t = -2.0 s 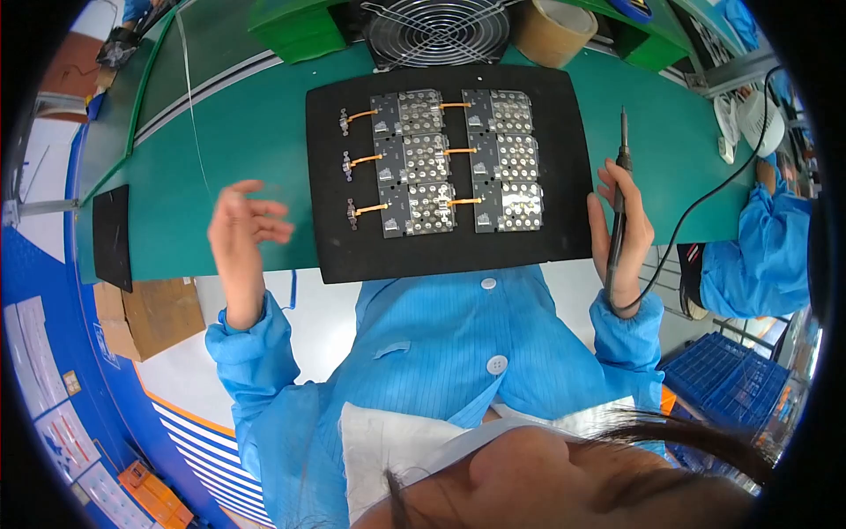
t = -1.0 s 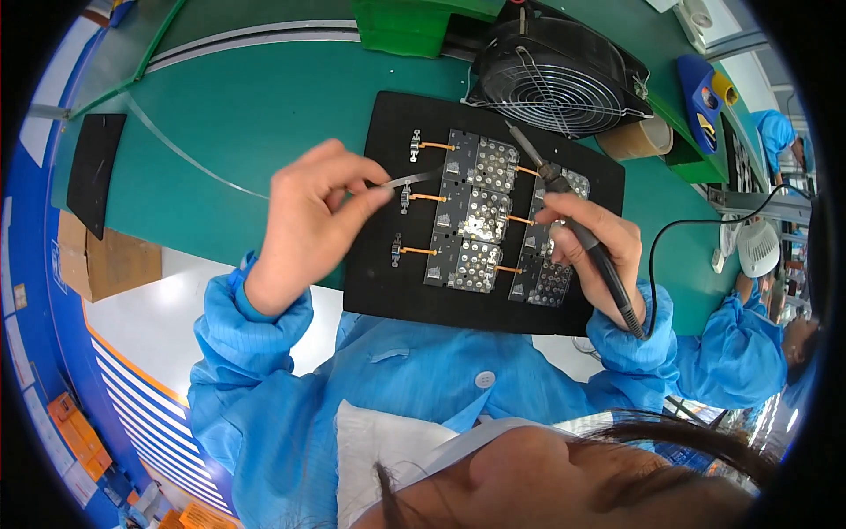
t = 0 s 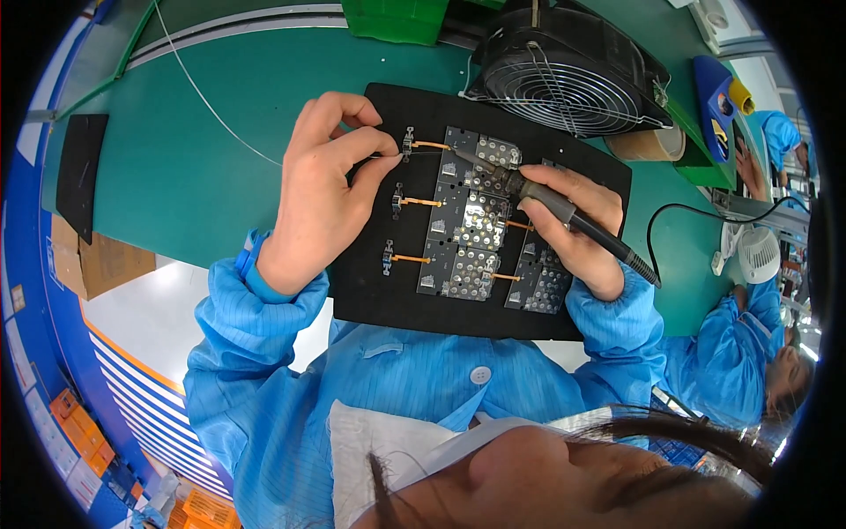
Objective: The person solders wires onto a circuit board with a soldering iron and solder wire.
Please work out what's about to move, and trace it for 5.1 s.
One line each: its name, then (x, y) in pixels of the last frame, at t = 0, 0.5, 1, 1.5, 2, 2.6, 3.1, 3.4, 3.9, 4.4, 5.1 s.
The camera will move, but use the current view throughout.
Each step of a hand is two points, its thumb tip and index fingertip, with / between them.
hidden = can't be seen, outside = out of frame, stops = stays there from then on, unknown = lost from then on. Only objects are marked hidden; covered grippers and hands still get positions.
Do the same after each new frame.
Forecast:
black soldering iron: (553, 201) (550, 201) (549, 200) (548, 199) (548, 198) (550, 199) (554, 200) (600, 237) (683, 217) (542, 271) (534, 264)
thin silver solder wire: (230, 131) (254, 120) (251, 152) (268, 135) (269, 134) (271, 132) (236, 109) (215, 95) (217, 120) (231, 163) (258, 159)
left hand: (384, 161)/(385, 151) (406, 150)/(407, 142) (421, 150)/(421, 132) (429, 147)/(430, 134) unknown
right hand: (528, 206)/(527, 168) (526, 206)/(524, 169) (526, 204)/(526, 167) (527, 205)/(527, 166) (527, 205)/(528, 168) (527, 206)/(529, 168) (534, 209)/(535, 171) (583, 250)/(592, 210) (677, 208)/(694, 191) (518, 279)/(522, 231) (506, 268)/(510, 224)

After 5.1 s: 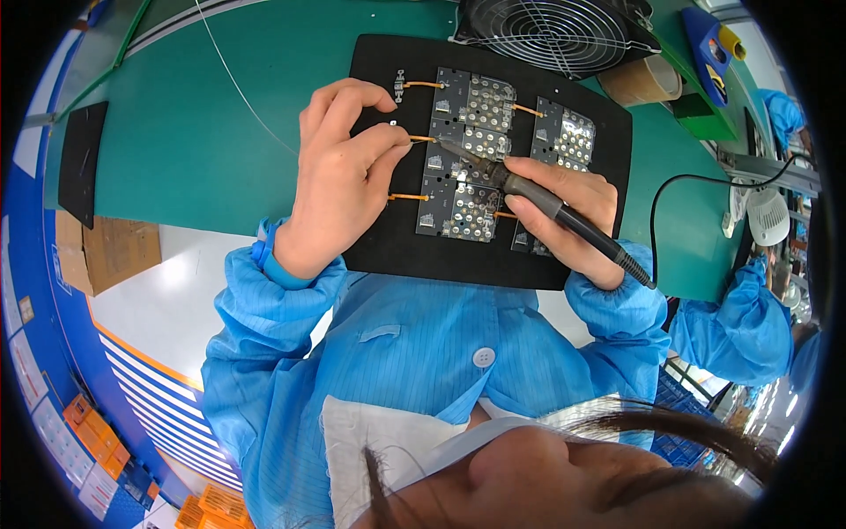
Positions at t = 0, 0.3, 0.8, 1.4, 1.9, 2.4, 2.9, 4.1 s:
black soldering iron: (539, 200) (538, 199) (540, 200) (540, 195) (541, 194) (543, 194) (642, 220) (532, 254)
thin silver solder wire: (251, 110) (261, 104) (264, 104) (263, 108) (262, 108) (255, 105) (188, 77) (240, 137)
left hand: (393, 148)/(396, 141) (401, 143)/(404, 134) (413, 142)/(413, 129) (413, 141)/(415, 130) (412, 139)/(414, 130) (412, 140)/(414, 130) (378, 133)/(373, 125) (376, 200)/(377, 196)
right hand: (510, 206)/(510, 159) (510, 204)/(511, 161) (512, 206)/(511, 160) (511, 202)/(512, 156) (513, 203)/(514, 158) (513, 203)/(513, 158) (618, 212)/(627, 175) (498, 261)/(499, 216)

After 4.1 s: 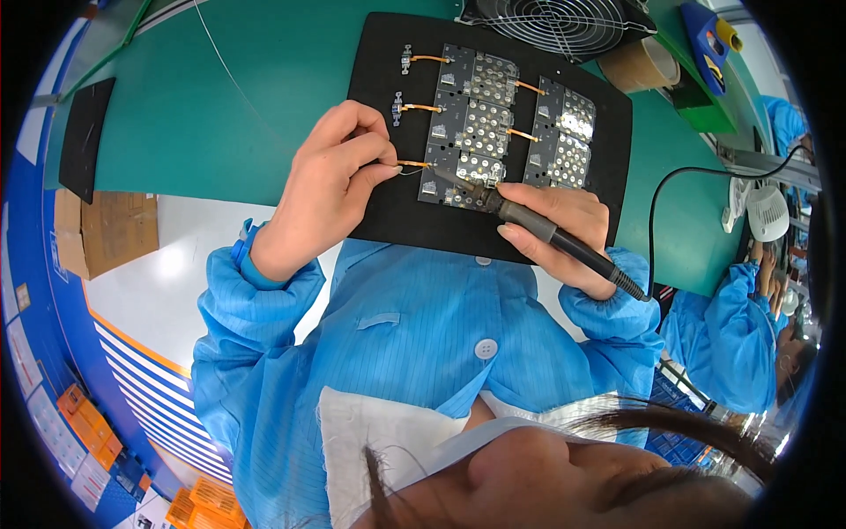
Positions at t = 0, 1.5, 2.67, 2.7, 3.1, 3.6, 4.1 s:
black soldering iron: (535, 225) (534, 225) (537, 224) (537, 224) (538, 225) (552, 224) (698, 173)
thin silver solder wire: (249, 102) (268, 95) (264, 99) (271, 99) (266, 99) (268, 88) (264, 64)
left hand: (379, 169)/(381, 164) (410, 167)/(410, 157) (413, 166)/(412, 158) (413, 166)/(412, 158) (411, 167)/(412, 160) (409, 165)/(415, 153) (396, 136)/(393, 134)
right hand: (502, 232)/(503, 186) (504, 232)/(508, 186) (506, 234)/(509, 188) (506, 233)/(510, 187) (506, 235)/(508, 189) (523, 230)/(527, 188) (678, 146)/(694, 127)

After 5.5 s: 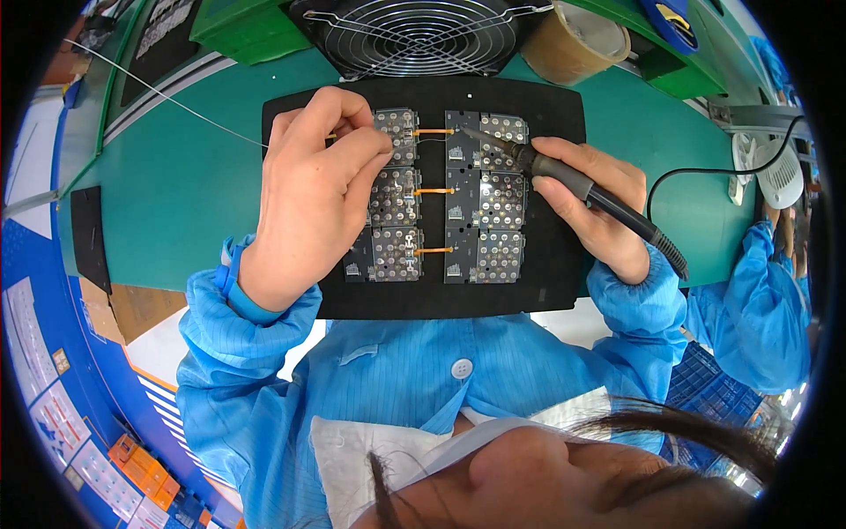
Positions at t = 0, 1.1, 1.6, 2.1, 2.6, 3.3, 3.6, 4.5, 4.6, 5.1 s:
black soldering iron: (571, 181) (566, 181) (568, 181) (570, 181) (569, 180) (571, 177) (572, 178) (662, 147) (664, 172) (568, 239)
thin silver solder wire: (211, 123) (244, 107) (289, 96) (296, 92) (298, 92) (298, 90) (299, 89) (272, 105) (270, 115) (277, 139)
left hand: (373, 159)/(378, 148) (398, 144)/(408, 135) (430, 139)/(431, 122) (435, 134)/(435, 125) (435, 132)/(434, 124) (437, 131)/(437, 122) (438, 130)/(438, 122) (391, 156)/(395, 148) (391, 173)/(395, 164) (402, 196)/(407, 189)

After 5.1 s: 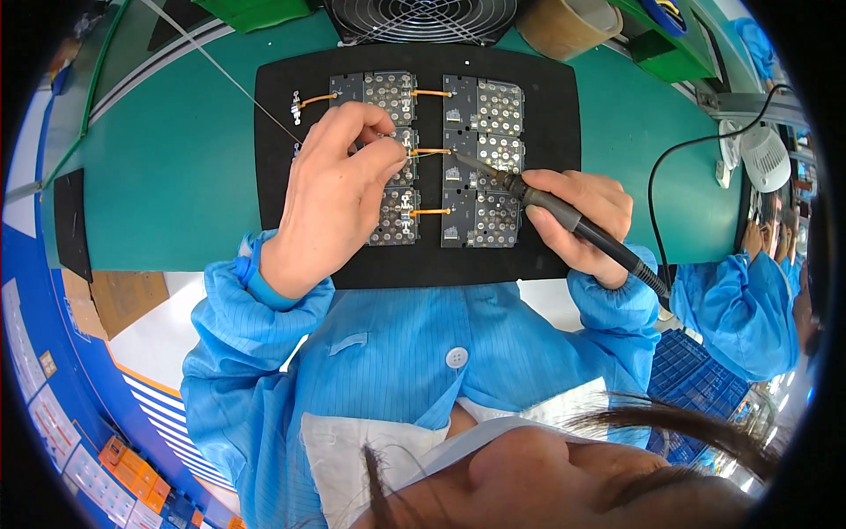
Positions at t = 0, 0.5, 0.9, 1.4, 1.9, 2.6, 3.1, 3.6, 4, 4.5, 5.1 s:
black soldering iron: (558, 210) (555, 211) (554, 209) (555, 210) (556, 209) (557, 208) (557, 206) (557, 207) (559, 210) (646, 125) (528, 223)
thin silver solder wire: (262, 107) (285, 94) (286, 100) (290, 101) (292, 103) (294, 103) (292, 104) (292, 104) (292, 106) (272, 102) (311, 158)
left hand: (388, 168)/(393, 159) (396, 168)/(413, 155) (411, 164)/(419, 155) (425, 156)/(425, 146) (425, 155)/(428, 143) (426, 154)/(429, 142) (423, 154)/(426, 143) (423, 155)/(426, 143) (425, 156)/(427, 144) (399, 139)/(399, 132) (425, 257)/(451, 242)
right hand: (528, 213)/(531, 173) (528, 213)/(530, 176) (528, 212)/(529, 175) (529, 215)/(530, 174) (530, 214)/(531, 174) (531, 210)/(531, 176) (528, 209)/(530, 174) (529, 210)/(530, 176) (532, 213)/(534, 178) (620, 104)/(638, 74) (495, 252)/(490, 201)

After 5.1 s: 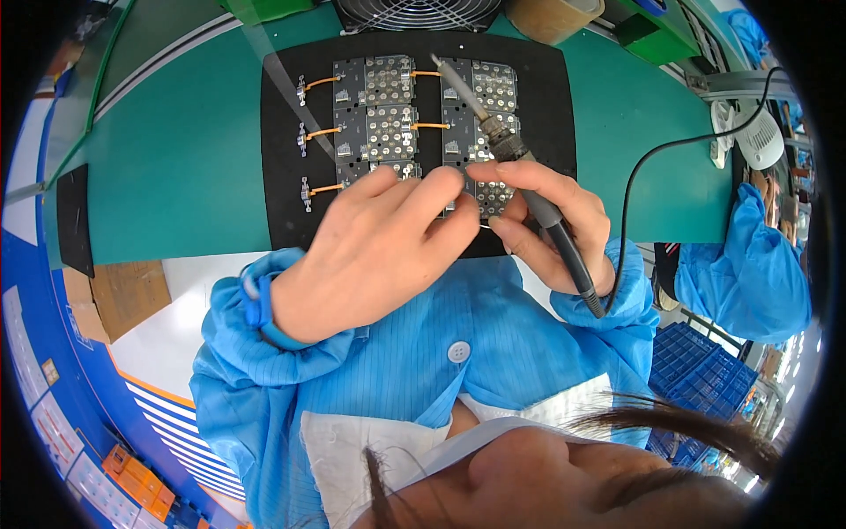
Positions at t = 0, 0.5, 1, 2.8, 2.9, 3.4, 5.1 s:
black soldering iron: (531, 192) (552, 217) (555, 240) (555, 240) (555, 239) (554, 239) (633, 110)
thin silver solder wire: (317, 135) (264, 151) (275, 145) (306, 128) (304, 132) (305, 133) (155, 197)
left hand: (431, 232)/(457, 214) (388, 218)/(390, 205) (383, 210)/(386, 203) (429, 185)/(429, 176) (428, 185)/(430, 174) (428, 185)/(430, 176) (270, 196)/(260, 197)
right hand: (501, 225)/(494, 169) (520, 240)/(528, 191) (527, 241)/(530, 209) (528, 238)/(529, 209) (529, 238)/(530, 209) (527, 239)/(529, 210) (599, 99)/(607, 68)

